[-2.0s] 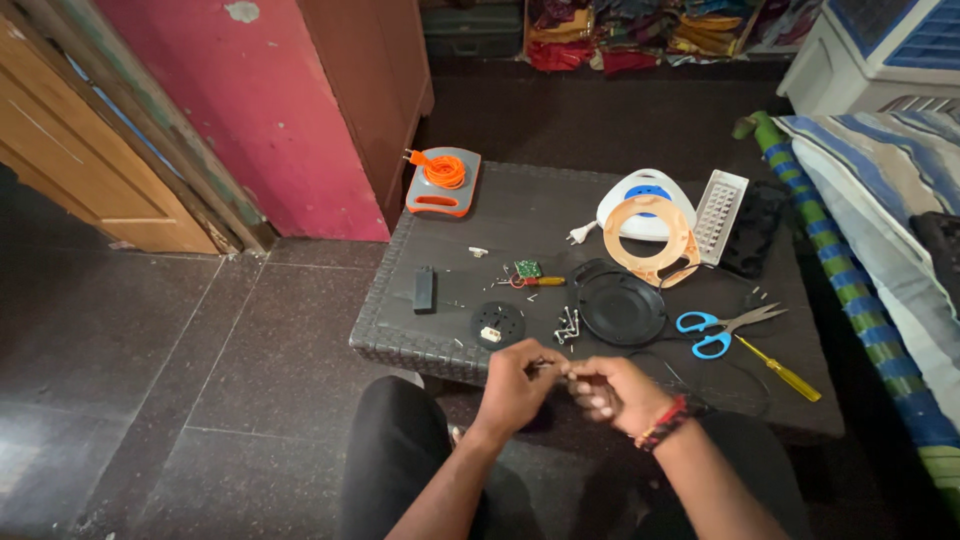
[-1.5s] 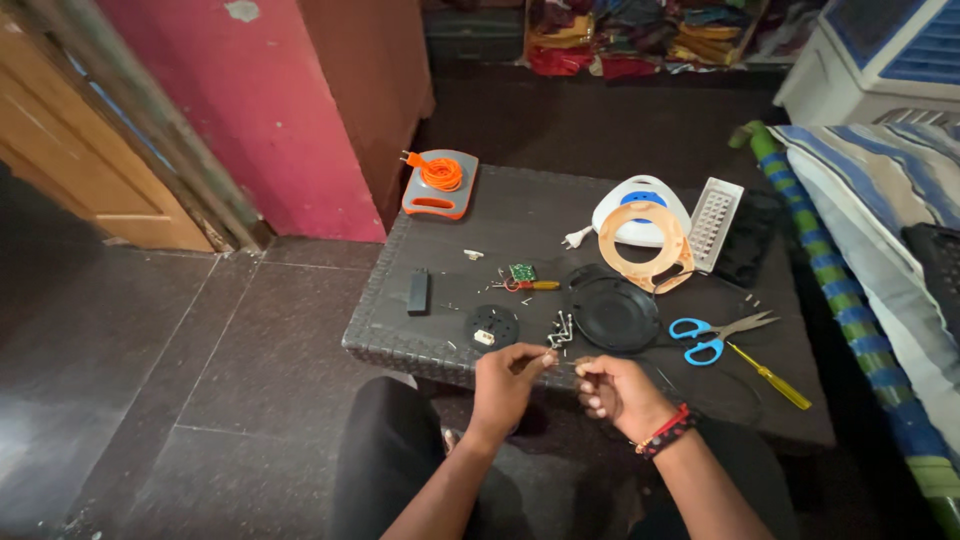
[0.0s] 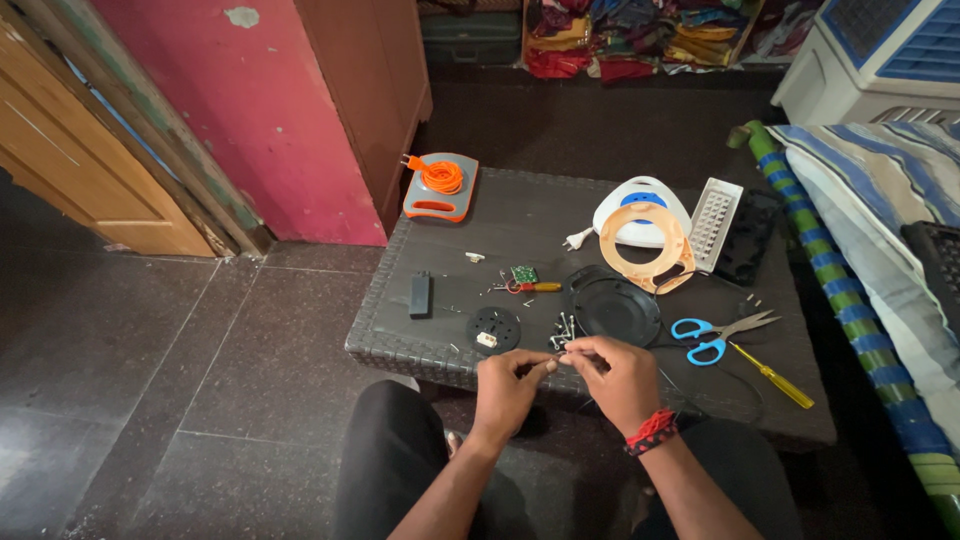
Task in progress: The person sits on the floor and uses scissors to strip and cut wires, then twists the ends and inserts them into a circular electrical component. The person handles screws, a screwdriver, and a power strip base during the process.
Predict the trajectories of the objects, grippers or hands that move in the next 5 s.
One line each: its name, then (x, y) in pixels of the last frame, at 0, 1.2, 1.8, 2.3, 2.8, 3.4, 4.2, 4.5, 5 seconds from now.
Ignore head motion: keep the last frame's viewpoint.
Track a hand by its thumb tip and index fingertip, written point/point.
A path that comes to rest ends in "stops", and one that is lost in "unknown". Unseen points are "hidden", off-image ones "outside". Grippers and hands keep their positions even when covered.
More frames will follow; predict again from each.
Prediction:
round black socket plate with white terminal block: (494, 330) (494, 330) (494, 330) (494, 330) (494, 330) (494, 330) (518, 297) (521, 280) (526, 252)
thin black power cord with stripped ends: (561, 357) (558, 364) (556, 376) (529, 385) (541, 417) (533, 356) (609, 249) (607, 252) (573, 283)
left hand: (552, 364)/(552, 354) (553, 360)/(559, 366) (551, 362)/(553, 358) (515, 341)/(523, 343) (482, 351)/(456, 320) (348, 394)/(361, 383) (520, 301)/(493, 281) (533, 263)/(515, 236) (530, 251)/(524, 238)
right hand: (566, 355)/(570, 342) (566, 359)/(566, 353) (567, 370)/(556, 373) (544, 377)/(530, 384) (546, 344)/(518, 370) (544, 311)/(519, 313) (654, 186)/(639, 190) (631, 207)/(623, 218) (587, 242)/(583, 248)

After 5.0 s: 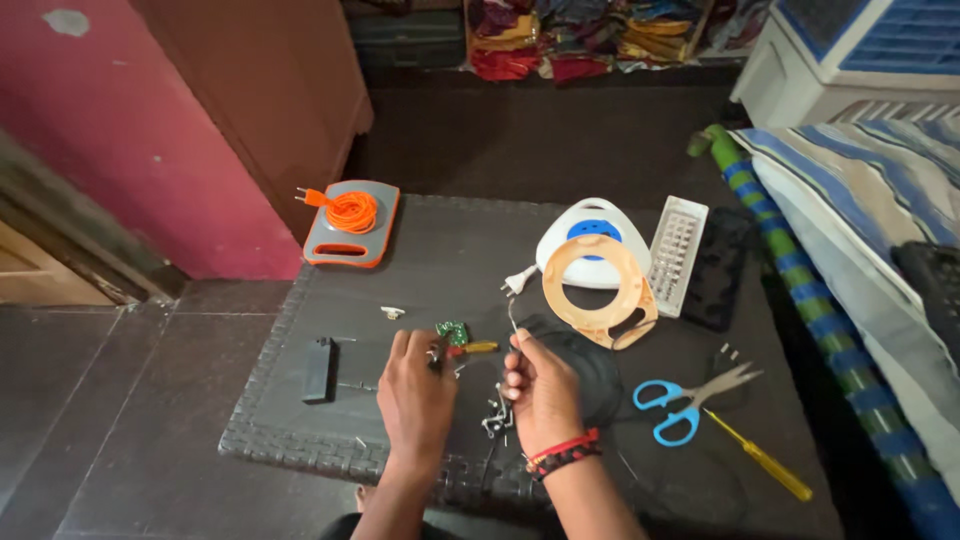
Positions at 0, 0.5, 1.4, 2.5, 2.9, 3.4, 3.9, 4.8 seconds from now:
round black socket plate with white terminal block: (437, 357) (476, 321) (491, 321) (481, 322) (475, 320) (487, 326) (484, 324) (497, 326)
thin black power cord with stripped ends: (506, 397) (517, 380) (512, 386) (508, 390) (511, 375) (510, 399) stops
left hand: (442, 356)/(431, 339) (471, 317)/(456, 304) (492, 339)/(489, 305) (489, 342)/(487, 311) (481, 337)/(489, 328) (493, 338)/(501, 336) (488, 330)/(499, 336) (503, 345)/(503, 338)
right hand: (523, 337)/(518, 346) (511, 353)/(504, 359) (519, 356)/(525, 360) (511, 362)/(517, 364) (529, 350)/(532, 358) (514, 358)/(515, 363) (511, 355)/(514, 360) (523, 353)/(514, 363)

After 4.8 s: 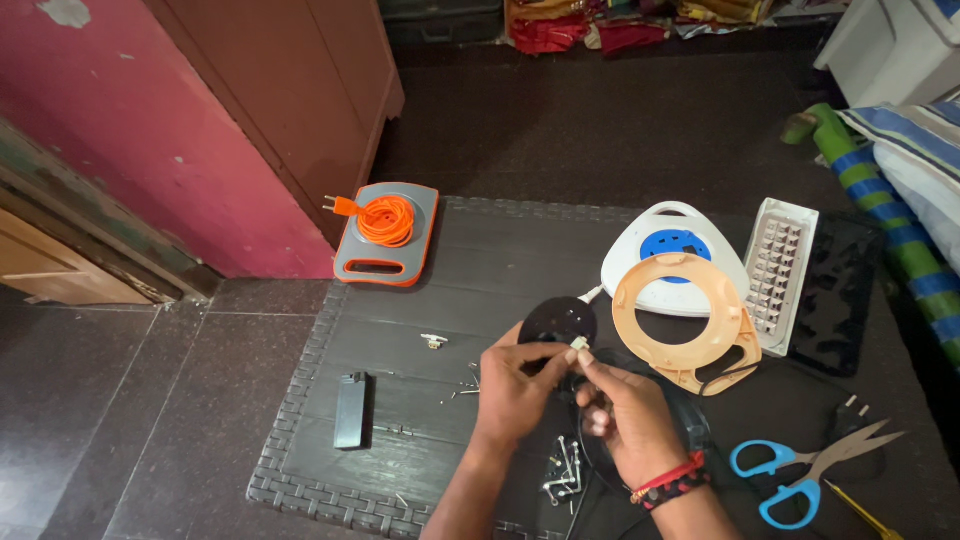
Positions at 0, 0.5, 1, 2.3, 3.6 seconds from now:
left hand: (569, 355)/(568, 346) (571, 356)/(570, 342) (569, 358)/(568, 352) (568, 359)/(568, 355) (562, 357)/(536, 288)
right hand: (589, 360)/(577, 370) (587, 362)/(577, 367) (583, 361)/(577, 366) (589, 364)/(578, 370) (591, 358)/(597, 350)

